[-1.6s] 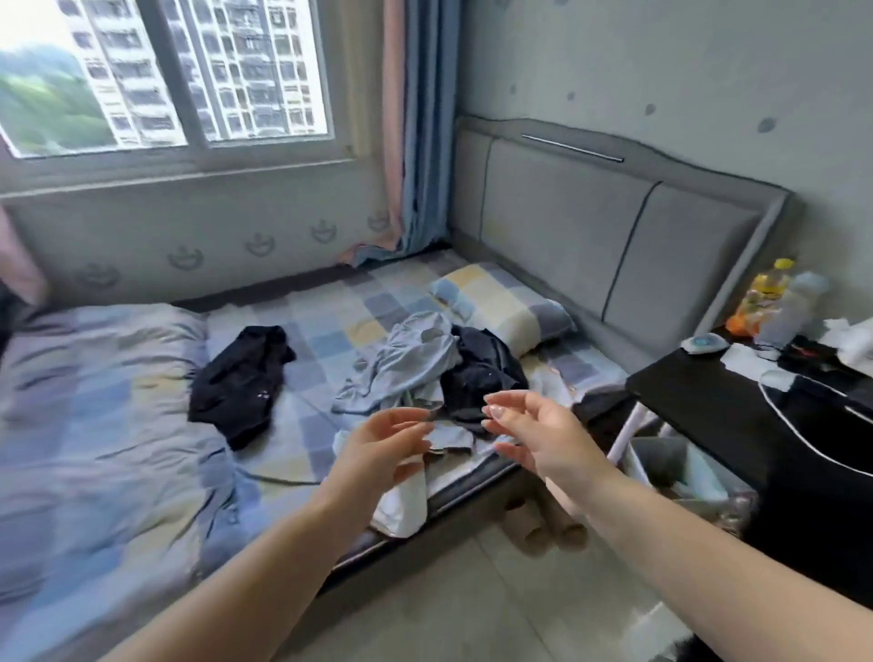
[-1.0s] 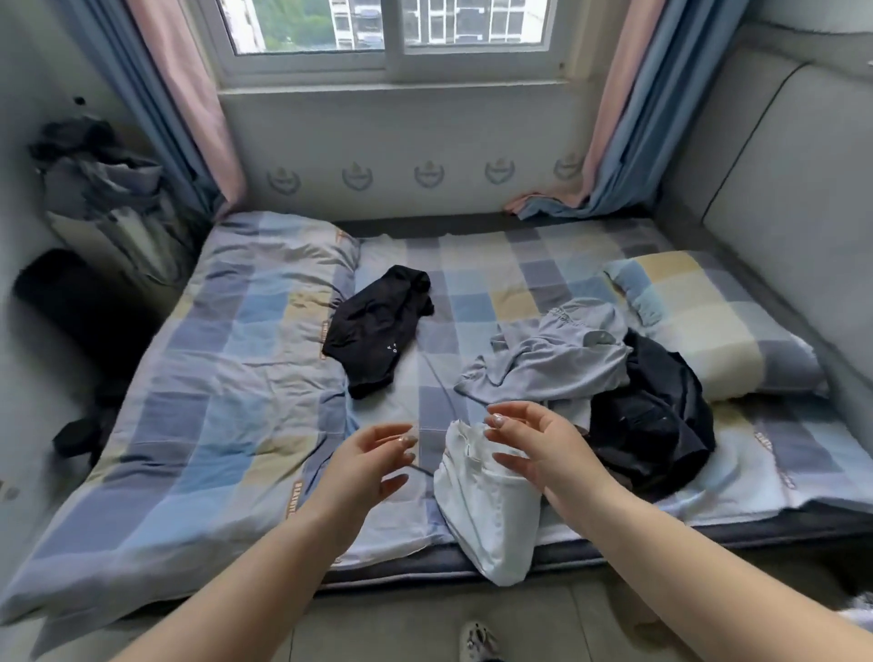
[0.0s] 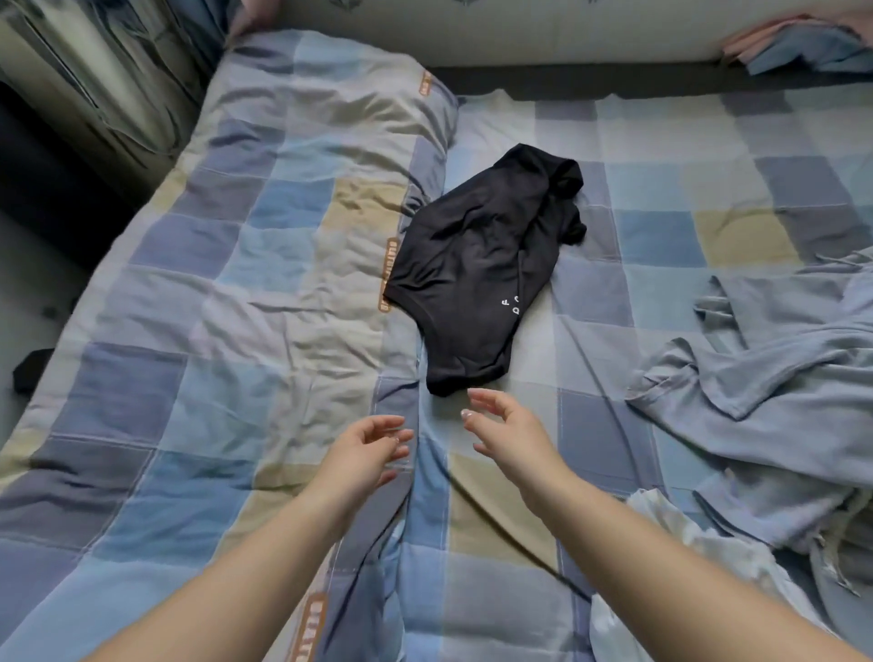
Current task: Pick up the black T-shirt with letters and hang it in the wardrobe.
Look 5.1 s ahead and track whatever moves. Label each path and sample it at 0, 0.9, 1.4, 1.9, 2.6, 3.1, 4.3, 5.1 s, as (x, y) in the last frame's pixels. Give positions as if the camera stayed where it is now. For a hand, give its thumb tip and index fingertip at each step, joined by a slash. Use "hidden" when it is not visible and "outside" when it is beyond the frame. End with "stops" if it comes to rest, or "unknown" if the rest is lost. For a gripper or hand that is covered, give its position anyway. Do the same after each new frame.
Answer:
black T-shirt with white letters: (482, 262) (475, 262) (510, 239) (778, 528) hidden hidden hidden hidden
left hand: (393, 437)/(404, 421) (426, 386)/(438, 345) (474, 325)/(503, 301) unknown
right hand: (464, 408)/(463, 388) (456, 369)/(449, 361) (570, 323)/(540, 334) unknown

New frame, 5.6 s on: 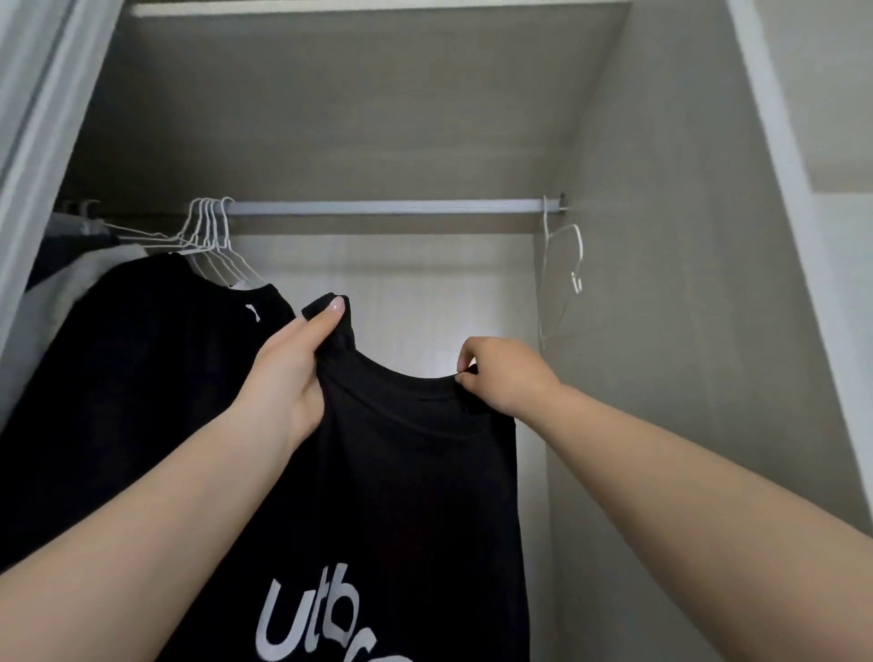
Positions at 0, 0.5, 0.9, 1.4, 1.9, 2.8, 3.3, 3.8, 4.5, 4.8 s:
black T-shirt with white letters: (396, 519) (413, 445) (410, 432) (373, 494) (290, 650) outside outside outside outside outside
white wire hanger: (561, 266) (550, 278) (556, 261) (497, 330) (439, 434) (384, 508) (370, 516) (355, 517) (356, 552) (375, 557)
left hand: (346, 301)/(349, 308) (408, 320)/(414, 321) (410, 314)/(414, 317) (379, 363)/(385, 364) (325, 449)/(335, 457) (335, 477)/(353, 485) (348, 473)/(344, 496) (328, 468)/(327, 485) (361, 528)/(356, 541) (381, 536)/(379, 545)
right hand: (460, 372)/(461, 371) (563, 266)/(556, 248) (592, 260)/(579, 254) (586, 309)/(558, 283) (541, 403)/(523, 382) (492, 487)/(446, 459) (393, 576)/(380, 563) outside/(346, 646) outside/(461, 653) (429, 645)/(454, 634)

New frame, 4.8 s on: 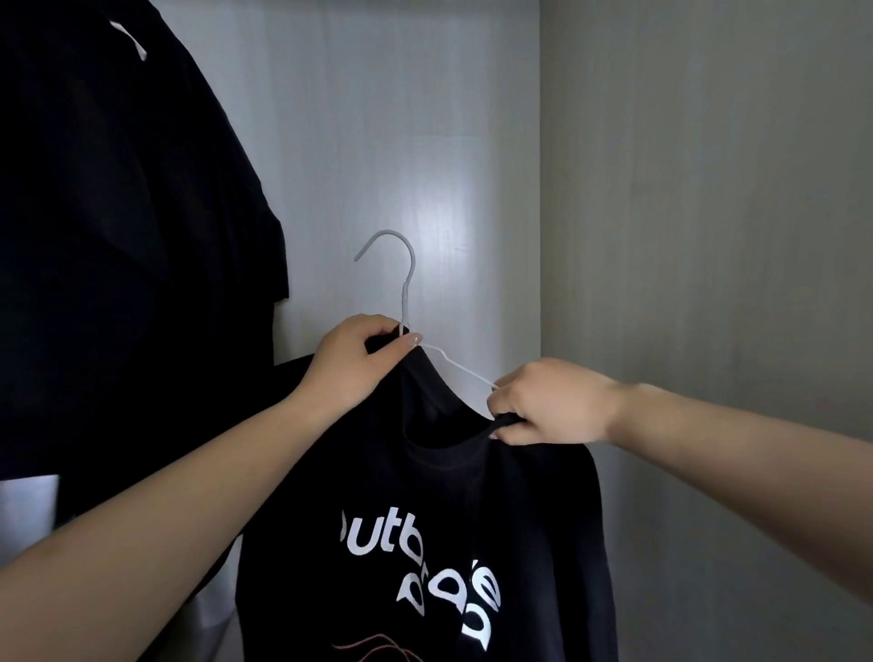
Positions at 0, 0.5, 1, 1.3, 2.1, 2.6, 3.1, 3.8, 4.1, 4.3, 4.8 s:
black T-shirt with white letters: (423, 539) (436, 539) (430, 517) (420, 482) (273, 238) (160, 147) (126, 179) (156, 317) (156, 317) (156, 317) hidden
white wire hanger: (416, 355) (425, 334) (406, 307) (383, 286) outside outside outside outside outside outside hidden
left hand: (414, 335)/(412, 345) (344, 340)/(328, 361) (343, 317)/(316, 341) (348, 302)/(357, 314) outside outside outside outside outside outside unknown
right hand: (488, 427)/(507, 415) (517, 423)/(544, 412) (498, 397)/(461, 375) (408, 347)/(418, 343) outside outside outside outside outside outside unknown

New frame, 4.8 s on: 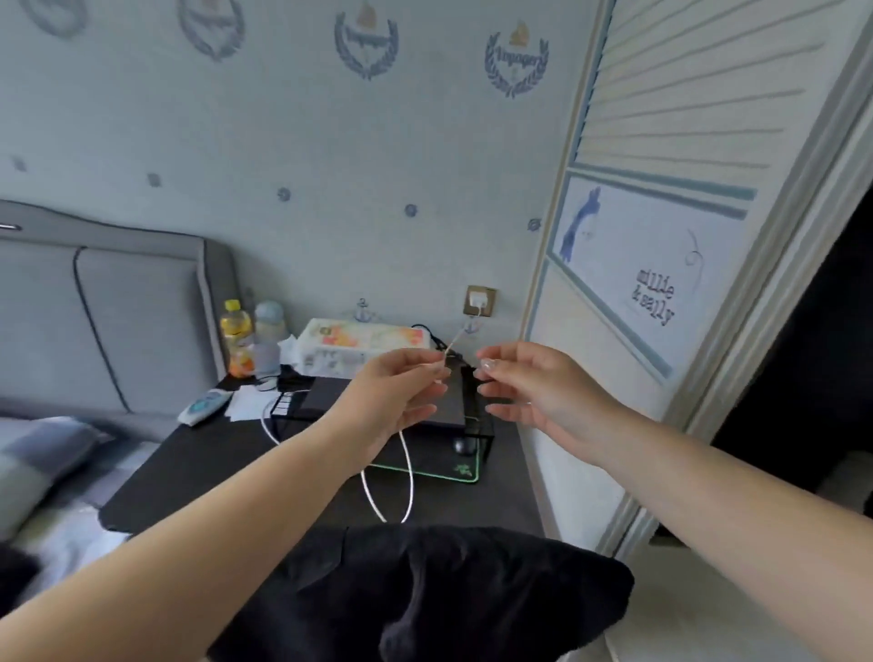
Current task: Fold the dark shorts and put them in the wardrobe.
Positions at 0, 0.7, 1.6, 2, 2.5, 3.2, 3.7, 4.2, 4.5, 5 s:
dark cargo shorts: (14, 573) (14, 573) (14, 573) (14, 573) outside outside outside outside outside hidden
left hand: (441, 368)/(446, 361) outside outside outside outside outside outside outside unknown
right hand: (482, 365)/(476, 360) outside outside outside outside outside outside outside outside unknown

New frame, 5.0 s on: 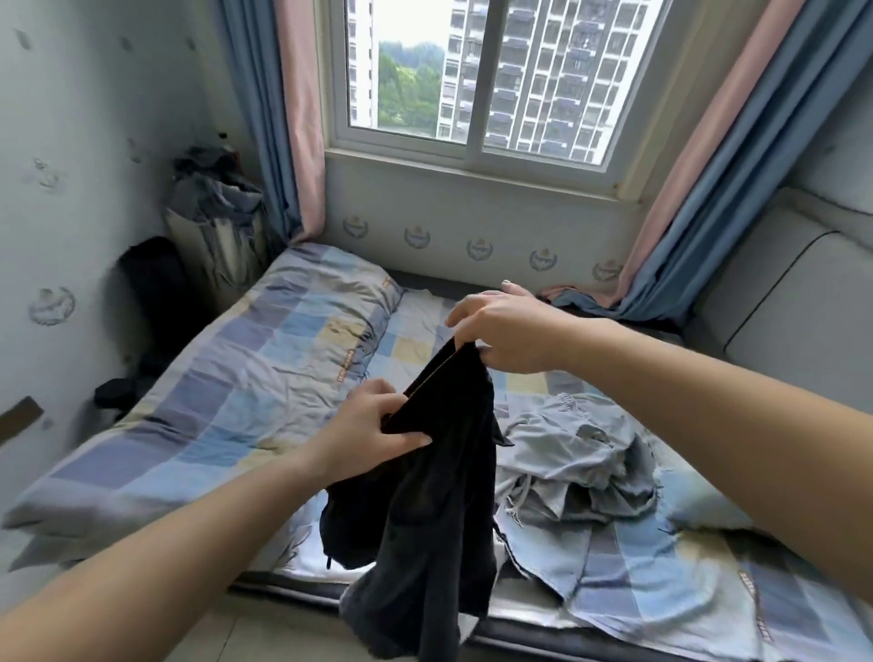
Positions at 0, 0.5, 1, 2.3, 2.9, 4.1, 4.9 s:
dark cargo shorts: (420, 498) (364, 466) (360, 388) (288, 375) (253, 370) (223, 323) (222, 436)
left hand: (433, 442)/(424, 428) (320, 418)/(321, 418) (277, 294)/(282, 294) (186, 317)/(170, 307) (163, 291)/(163, 289) (98, 349)/(90, 342) (70, 497)/(61, 503)
right hand: (479, 349)/(450, 354) (468, 291)/(468, 296) (449, 280)/(462, 279) (384, 318)/(379, 316) (363, 342)/(373, 345) (302, 374)/(292, 367) (223, 499)/(226, 503)

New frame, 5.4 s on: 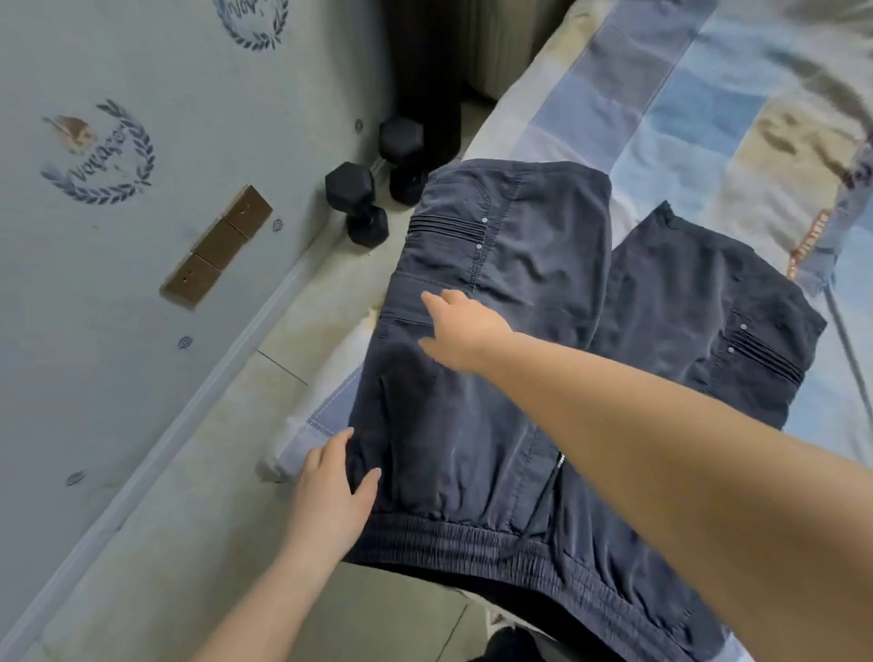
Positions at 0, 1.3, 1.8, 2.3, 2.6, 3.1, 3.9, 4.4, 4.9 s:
dark cargo shorts: (559, 375) (674, 422) (693, 436) (689, 436) (686, 450) (689, 494) (774, 507) (738, 407) (698, 395)
left hand: (371, 465)/(346, 425) (788, 620)/(796, 567) (793, 613)/(807, 541) (611, 526)/(592, 474) (569, 541)/(543, 523) (568, 579)/(537, 549) (623, 555)/(671, 550) (716, 303)/(701, 322) (624, 347)/(607, 363)
right hand: (421, 337)/(427, 297) (808, 386)/(818, 355) (759, 474)/(774, 460) (719, 606)/(724, 598) (715, 626)/(704, 656) outside outside/(819, 643) outside/(863, 417) (797, 448)/(804, 444)

